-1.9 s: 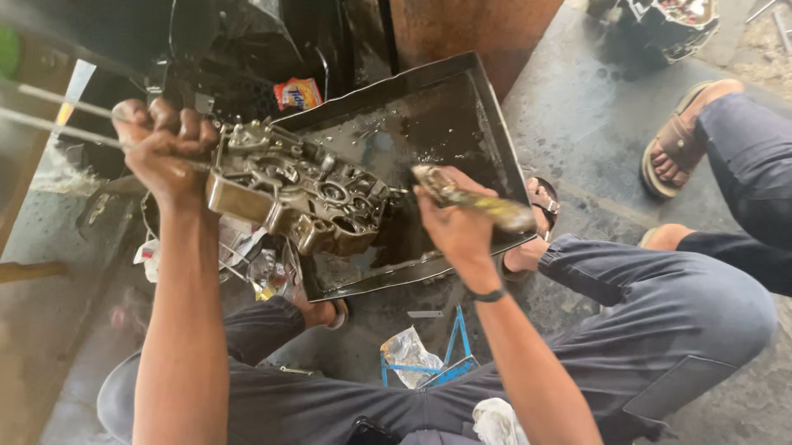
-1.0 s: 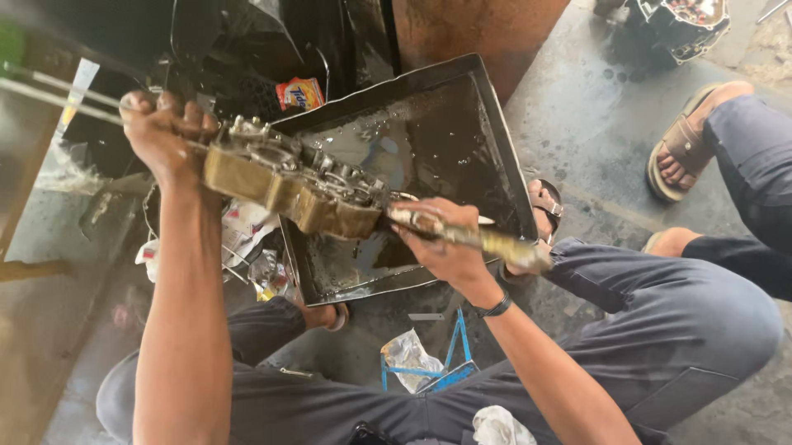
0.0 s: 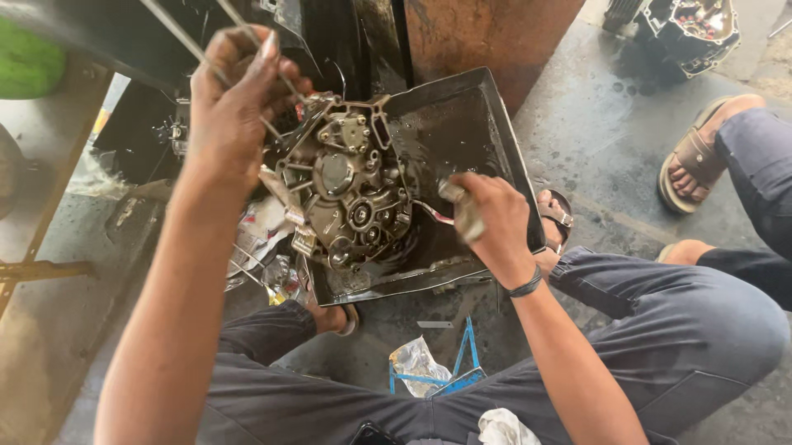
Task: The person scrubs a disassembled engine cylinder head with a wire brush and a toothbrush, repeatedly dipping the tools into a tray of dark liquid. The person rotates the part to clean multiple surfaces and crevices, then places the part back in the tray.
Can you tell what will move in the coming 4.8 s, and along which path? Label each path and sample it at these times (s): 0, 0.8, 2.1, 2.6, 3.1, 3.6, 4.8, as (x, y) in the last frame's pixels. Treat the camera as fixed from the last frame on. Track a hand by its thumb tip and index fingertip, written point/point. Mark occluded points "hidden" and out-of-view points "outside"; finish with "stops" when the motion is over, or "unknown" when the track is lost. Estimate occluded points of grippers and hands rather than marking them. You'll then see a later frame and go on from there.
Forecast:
metal engine casing with two long studs: (344, 183) (354, 191) (321, 183) (323, 179) (322, 177) (326, 180) (320, 199)
large wooden-handled brush: (463, 208) (515, 197) (441, 232) (456, 257) (495, 239) (474, 231) (474, 242)
left hand: (275, 55)/(272, 50) (337, 69)/(302, 112) (295, 55)/(254, 101) (298, 50)/(249, 92) (298, 49)/(251, 89) (310, 47)/(258, 83) (334, 41)/(368, 80)
right hand: (466, 197)/(461, 176) (401, 167)/(393, 127) (382, 193)/(365, 142) (408, 220)/(373, 165) (436, 239)/(385, 174) (396, 228)/(362, 158) (388, 219)/(362, 175)

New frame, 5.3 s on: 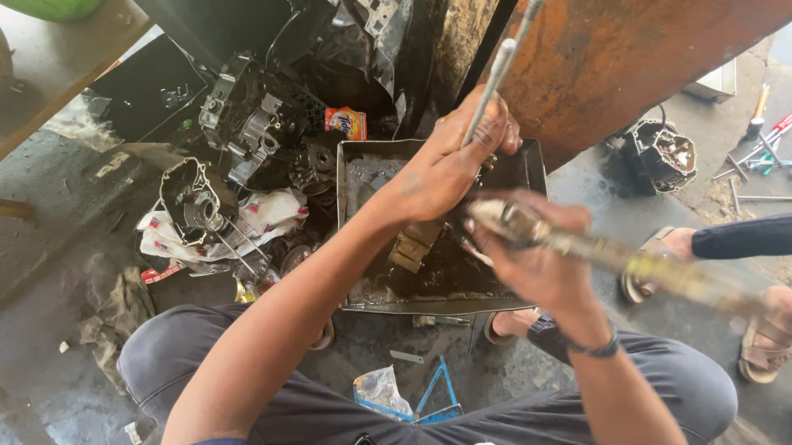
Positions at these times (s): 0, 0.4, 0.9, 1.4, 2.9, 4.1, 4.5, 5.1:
metal engine casing with two long studs: (433, 216) (426, 222) (436, 198) (456, 206) (387, 185) (396, 181) stops
large wooden-handled brush: (600, 253) (603, 200) (631, 164) (624, 145) (507, 269) (515, 238) (524, 265) (513, 264)
left hand: (506, 118)/(498, 131) (458, 106)/(470, 136) (487, 130)/(490, 125) (479, 150)/(436, 158) (338, 113)/(317, 139) (355, 106)/(336, 127) (365, 109)/(338, 128) (367, 106)/(344, 103)
right hand: (477, 212)/(483, 199) (466, 201)/(471, 182) (522, 159)/(523, 133) (514, 182)/(529, 157) (434, 223)/(446, 209) (435, 209)/(445, 191) (446, 211)/(450, 197) (449, 213)/(454, 195)

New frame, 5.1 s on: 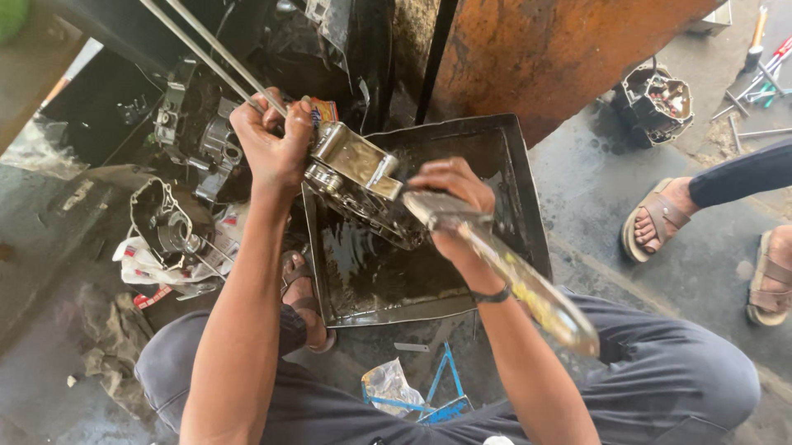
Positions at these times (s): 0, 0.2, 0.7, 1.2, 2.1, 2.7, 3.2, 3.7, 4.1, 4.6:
metal engine casing with two long studs: (359, 179) (364, 179) (358, 183) (364, 177) (360, 185) (361, 176) (355, 171) (337, 189) (351, 182) (360, 175)
large wooden-handled brush: (493, 257) (497, 263) (456, 281) (507, 204) (501, 181) (495, 176) (469, 175) (470, 198) (557, 191) (512, 182)
left hand: (308, 104)/(283, 103) (312, 96)/(288, 103) (296, 109)/(273, 134) (293, 109)/(268, 116) (272, 132)/(248, 148) (282, 111)/(248, 119) (277, 107)/(247, 121) (240, 136)/(231, 159) (256, 133)/(234, 144) (278, 122)/(254, 143)
right hand: (417, 211)/(421, 189) (420, 220)/(428, 208) (414, 214)/(414, 194) (430, 203)/(456, 190) (433, 203)/(451, 187) (432, 196)/(447, 172) (437, 193)/(447, 181) (476, 211)/(483, 199) (458, 208)/(479, 183) (428, 202)/(443, 182)

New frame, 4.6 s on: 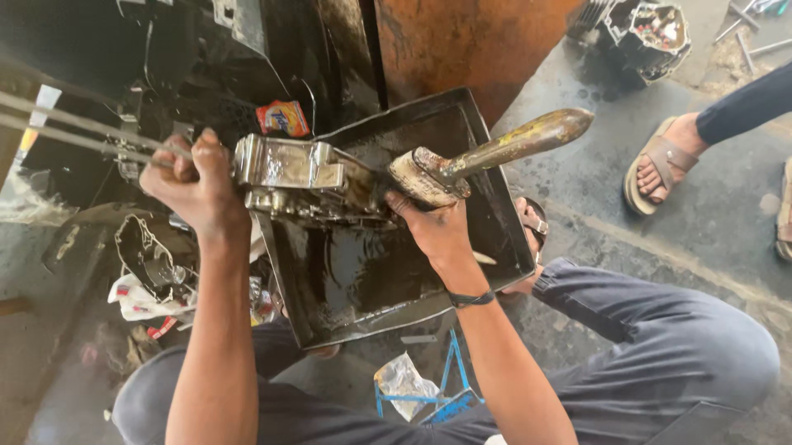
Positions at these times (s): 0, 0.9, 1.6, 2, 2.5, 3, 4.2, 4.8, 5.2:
metal engine casing with two long studs: (309, 182) (312, 187) (319, 175) (316, 183) (324, 183) (326, 173) (317, 202) (332, 186) (344, 199)
large wooden-handled brush: (476, 161) (442, 196) (440, 239) (445, 217) (463, 181) (466, 149) (528, 191) (544, 102) (539, 122)
left hand: (203, 143)/(182, 171) (219, 131)/(191, 154) (225, 114)/(215, 155) (219, 124)/(211, 172) (224, 122)/(214, 168) (226, 122)/(219, 160) (200, 184)/(221, 187) (225, 200)/(244, 175) (228, 217)/(176, 228)
right hand: (389, 197)/(402, 173) (386, 195)/(396, 182) (403, 219)/(401, 199) (390, 200)/(395, 187) (402, 186)/(417, 166) (406, 179)/(423, 150) (428, 189)/(451, 173) (435, 143)/(454, 129) (438, 154)/(457, 132)

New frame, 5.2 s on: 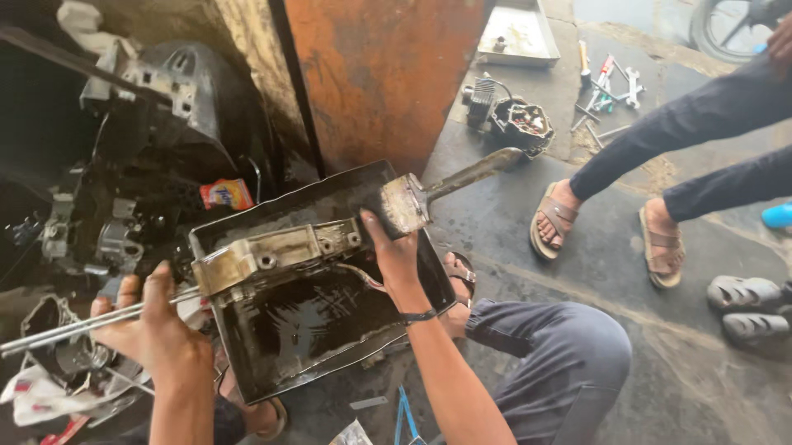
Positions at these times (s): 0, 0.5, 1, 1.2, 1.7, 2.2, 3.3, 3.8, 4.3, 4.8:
metal engine casing with two long studs: (285, 257) (288, 252) (283, 246) (287, 243) (274, 248) (276, 247) (274, 238) (272, 239) (281, 221) (278, 246)
large wooden-handled brush: (439, 189) (425, 194) (410, 189) (434, 197) (404, 180) (407, 194) (387, 235) (368, 165) (308, 271) (433, 236)
left hand: (171, 278)/(114, 295) (241, 272)/(107, 297) (278, 272)/(194, 208) (275, 272)/(236, 229) (262, 271)/(224, 245) (248, 270)/(216, 249) (263, 257)/(220, 246) (263, 253)/(219, 244) (263, 236)/(226, 219) (252, 265)/(231, 213)
right hand: (365, 217)/(379, 199) (367, 213)/(378, 197) (358, 211)/(361, 207) (363, 211)/(376, 195) (346, 216)/(357, 202) (349, 223)/(357, 213) (339, 229)/(348, 212) (340, 208)/(350, 192) (340, 267)/(333, 241) (392, 252)/(406, 245)

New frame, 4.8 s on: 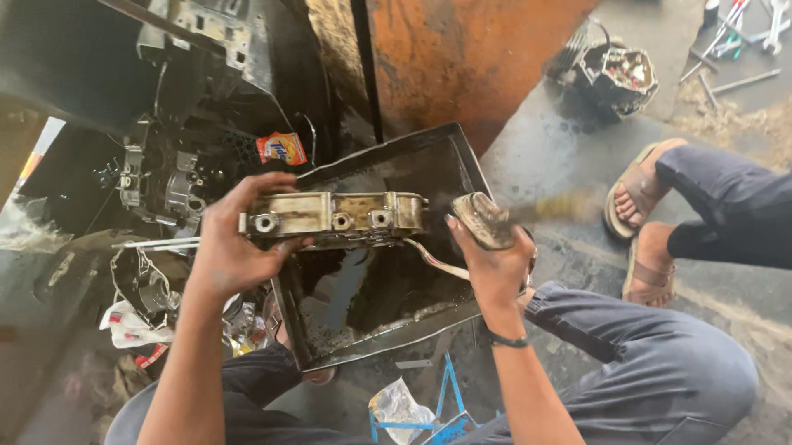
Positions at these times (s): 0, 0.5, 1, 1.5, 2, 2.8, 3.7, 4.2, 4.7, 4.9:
metal engine casing with two long studs: (337, 219) (310, 207) (326, 204) (314, 201) (321, 210) (320, 204) (331, 212) (330, 215) (324, 215) (323, 214)
large wooden-handled brush: (510, 215) (463, 252) (431, 169) (459, 248) (469, 191) (361, 319) (361, 335) stops
white and pink toothbrush: (448, 268) (448, 268) (448, 268) (448, 268) (448, 268) (448, 268) (441, 271) (418, 240) (359, 244) (363, 234)
left hand: (309, 238)/(287, 181) (289, 213)/(267, 190) (299, 211)/(275, 189) (291, 208)/(269, 190) (287, 215)/(267, 192) (294, 214)/(267, 176) (376, 230)/(340, 177) (370, 224)/(362, 165) (364, 215)/(363, 165) (368, 216)/(365, 167)
right hand: (456, 227)/(472, 219) (412, 199)/(412, 178) (415, 192)/(424, 179) (404, 190)/(414, 165) (415, 181)/(423, 167) (410, 291)/(384, 259) (447, 281)/(439, 253) (434, 280)/(437, 234) (371, 302)/(394, 235) (384, 293)/(398, 229)

